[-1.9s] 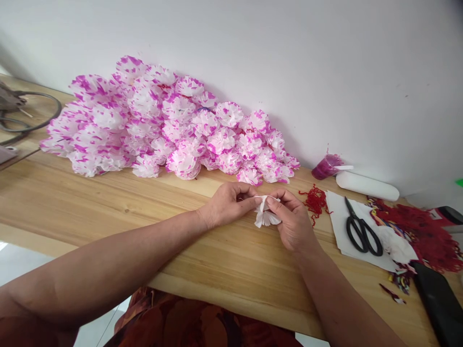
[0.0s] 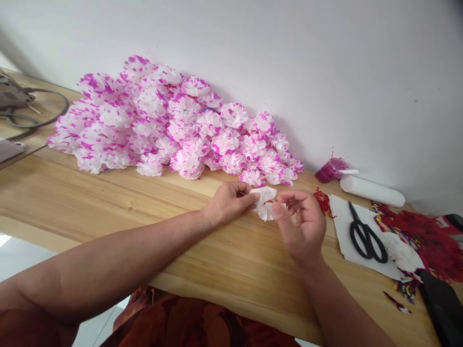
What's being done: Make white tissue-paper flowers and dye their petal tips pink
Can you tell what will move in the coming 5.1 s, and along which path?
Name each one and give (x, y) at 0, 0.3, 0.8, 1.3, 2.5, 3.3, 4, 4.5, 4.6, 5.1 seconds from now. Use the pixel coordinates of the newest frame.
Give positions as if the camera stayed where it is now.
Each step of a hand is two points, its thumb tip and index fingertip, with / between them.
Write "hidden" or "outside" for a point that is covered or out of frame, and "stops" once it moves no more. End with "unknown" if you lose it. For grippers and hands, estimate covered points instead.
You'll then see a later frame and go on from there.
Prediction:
left hand: (265, 196)/(255, 203) (265, 194)/(256, 202) (264, 196)/(257, 203) (262, 204)/(257, 205) (262, 202)/(254, 202) (262, 201)/(254, 199) (263, 198)/(255, 197) (262, 195)/(254, 197) (264, 194)/(256, 196) (263, 184)/(257, 192)
right hand: (273, 202)/(279, 196) (269, 203)/(271, 207) (268, 203)/(273, 211) (265, 205)/(271, 210) (265, 205)/(272, 214) (263, 204)/(268, 210) (263, 203)/(268, 210) (266, 198)/(270, 207) (266, 198)/(269, 206) (267, 199)/(269, 202)

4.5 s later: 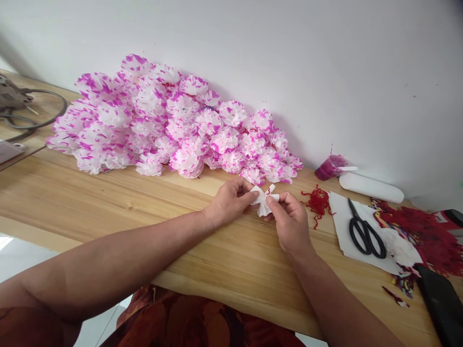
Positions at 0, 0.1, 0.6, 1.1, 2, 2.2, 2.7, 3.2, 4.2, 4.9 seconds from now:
white pleated tissue-paper flower: (264, 200) (264, 199) (263, 196) (263, 197) (258, 196) (259, 194) (260, 192) (258, 195) (261, 210) (263, 202)
left hand: (263, 193)/(255, 196) (264, 192)/(256, 195) (263, 182)/(257, 190) (266, 187)/(259, 191) (254, 191)/(250, 186) (256, 187)/(251, 186) (258, 183)/(254, 182) (260, 194)/(257, 186) (264, 205)/(261, 198) (262, 200)/(259, 193)
right hand: (266, 196)/(270, 205) (266, 196)/(269, 204) (267, 197)/(269, 200) (268, 195)/(270, 199) (258, 208)/(262, 214) (264, 208)/(266, 213) unknown

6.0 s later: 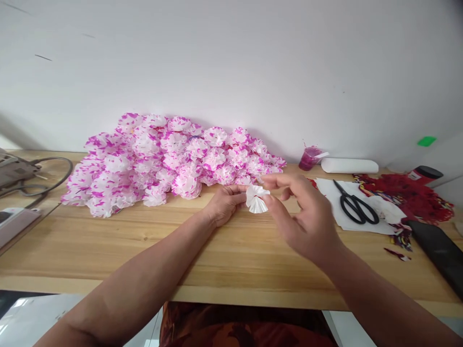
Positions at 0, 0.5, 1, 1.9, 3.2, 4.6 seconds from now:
left hand: (255, 196)/(255, 192) (257, 198)/(256, 195) (263, 205)/(259, 201) (255, 189)/(250, 185) (253, 202)/(256, 200) (253, 201)/(258, 199)
right hand: (270, 207)/(266, 189) (262, 195)/(260, 195) (263, 197)/(257, 199) (260, 196)/(263, 202) (259, 201)/(259, 200) (263, 202)/(259, 198)

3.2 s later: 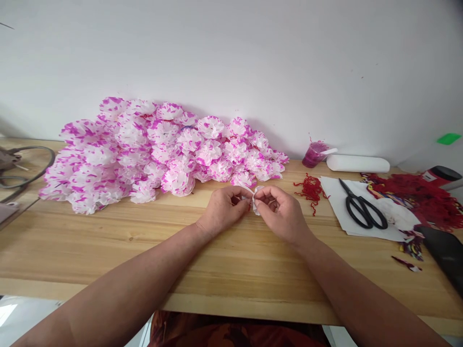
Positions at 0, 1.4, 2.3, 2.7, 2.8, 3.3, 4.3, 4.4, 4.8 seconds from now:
left hand: (250, 201)/(253, 200) (250, 201)/(255, 199) (250, 202)/(258, 204) (254, 202)/(259, 202) (254, 201)/(258, 205) (249, 196)/(248, 208) (250, 193)/(248, 203) stops

